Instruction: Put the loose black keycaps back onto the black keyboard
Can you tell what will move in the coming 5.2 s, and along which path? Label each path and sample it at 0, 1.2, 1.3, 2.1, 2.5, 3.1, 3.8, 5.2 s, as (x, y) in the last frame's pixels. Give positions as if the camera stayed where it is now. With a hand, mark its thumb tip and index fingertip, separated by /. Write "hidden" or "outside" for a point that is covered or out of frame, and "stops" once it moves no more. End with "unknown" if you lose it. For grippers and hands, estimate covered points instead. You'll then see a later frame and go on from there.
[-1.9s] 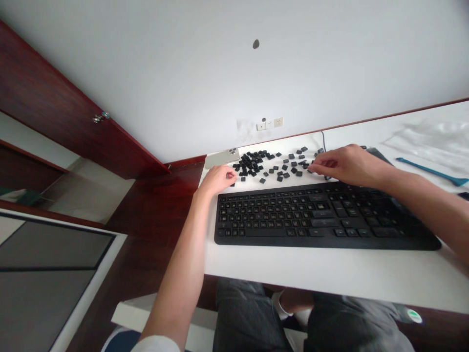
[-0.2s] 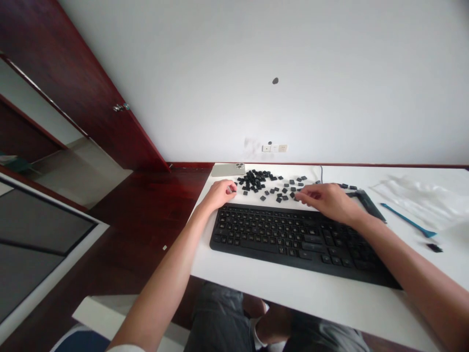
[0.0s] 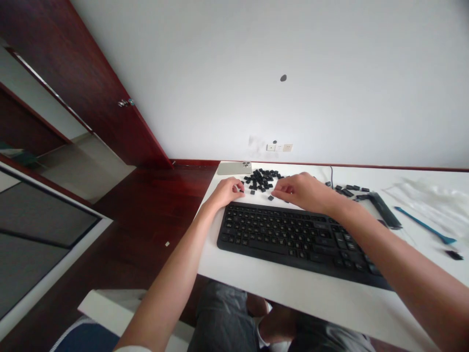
left hand: (244, 196)/(243, 193) (224, 164)/(224, 168) (224, 164)/(224, 168) stops
right hand: (273, 193)/(277, 199) (261, 191)/(251, 189) (260, 191)/(254, 191) (266, 192)/(258, 191) (261, 200)/(259, 195) (261, 201)/(256, 197) (263, 192)/(261, 192) (281, 184)/(275, 187)

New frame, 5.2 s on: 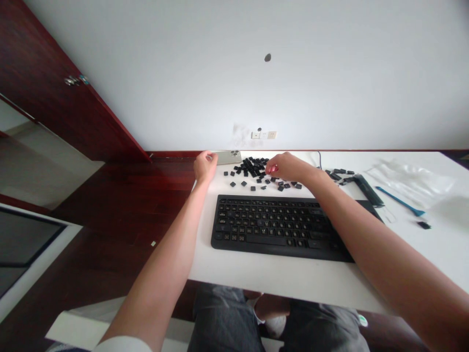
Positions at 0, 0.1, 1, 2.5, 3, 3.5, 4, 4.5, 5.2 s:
right hand: (273, 172)/(267, 175) (275, 172)/(268, 175) (276, 168)/(271, 170) (260, 182)/(256, 184) (262, 177)/(254, 182) (260, 181)/(255, 185) (273, 167)/(265, 170) (271, 171)/(264, 173) (273, 174)/(268, 175)

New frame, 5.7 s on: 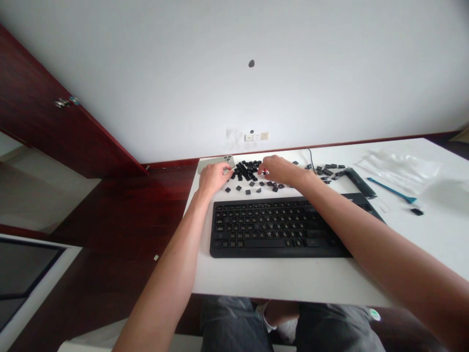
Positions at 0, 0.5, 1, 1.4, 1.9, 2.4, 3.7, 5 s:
left hand: (233, 171)/(231, 171) (236, 176)/(230, 174) (236, 176)/(231, 176) (236, 177)/(232, 176) (236, 177)/(233, 176) (236, 176)/(234, 175) (236, 180)/(237, 178) (240, 180)/(238, 181)
right hand: (268, 173)/(258, 175) (267, 175)/(258, 177) (268, 175)/(259, 181) (270, 175)/(266, 181) (266, 176)/(260, 179) (267, 174)/(261, 177) (260, 176)/(255, 179) (338, 165)/(334, 162)

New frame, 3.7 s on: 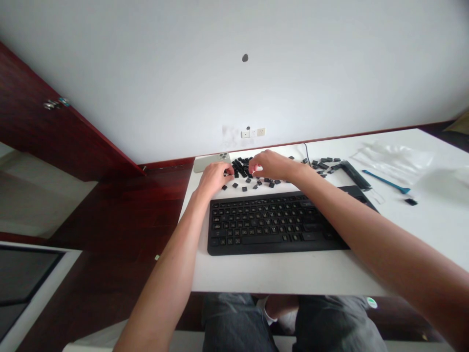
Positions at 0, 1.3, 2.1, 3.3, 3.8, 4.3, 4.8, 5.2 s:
black keycap: hidden hidden hidden (313, 183) (313, 183) (292, 195) stops
black keycap: hidden hidden hidden (297, 183) (297, 183) (297, 184) (296, 184) (292, 192)
left hand: (232, 177)/(234, 175) (237, 177)/(235, 178) (262, 182)/(258, 185) (280, 202)/(268, 207) (244, 167)/(239, 175) (250, 170)/(241, 180) stops
right hand: (257, 172)/(252, 176) (334, 158)/(329, 156) (305, 183)/(293, 178) (322, 173)/(321, 177) (311, 173)/(312, 175) (292, 192)/(289, 195) (303, 180)/(300, 185) (299, 186)/(295, 188)

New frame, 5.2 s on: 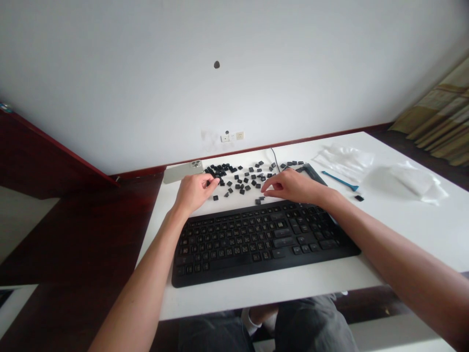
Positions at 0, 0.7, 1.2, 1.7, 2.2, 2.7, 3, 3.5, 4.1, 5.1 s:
left hand: (218, 180)/(211, 191) (219, 181)/(212, 190) (218, 181)/(212, 190) (207, 178)/(206, 180) (205, 179)/(207, 178) (206, 179)/(209, 180) (207, 179)/(209, 180) (221, 183)/(225, 183) (253, 210)/(260, 206) (252, 207)/(263, 205)
right hand: (266, 192)/(263, 193) (274, 179)/(273, 182) (307, 166)/(307, 166) (308, 163)/(310, 161) (283, 164)/(272, 161) (277, 166)/(274, 168) (274, 168)/(274, 171) (274, 170)/(273, 173) (272, 188)/(260, 194) (280, 171)/(278, 173)

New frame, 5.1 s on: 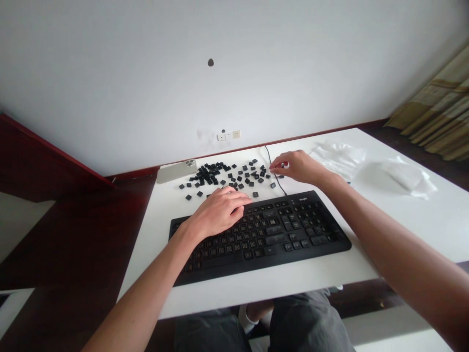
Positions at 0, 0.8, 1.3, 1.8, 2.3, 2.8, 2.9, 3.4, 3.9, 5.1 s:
black keycap: (273, 185) (264, 185) (262, 189) stops
left hand: (244, 205)/(255, 203) (235, 199)/(241, 201) (233, 198)/(236, 197) (231, 199)/(236, 201) (231, 196)/(232, 198) (234, 201)/(235, 204) (234, 200)/(234, 204) (229, 199)/(231, 203) stops
right hand: (273, 169)/(272, 170) (266, 187)/(261, 186) (266, 190)/(261, 188) stops

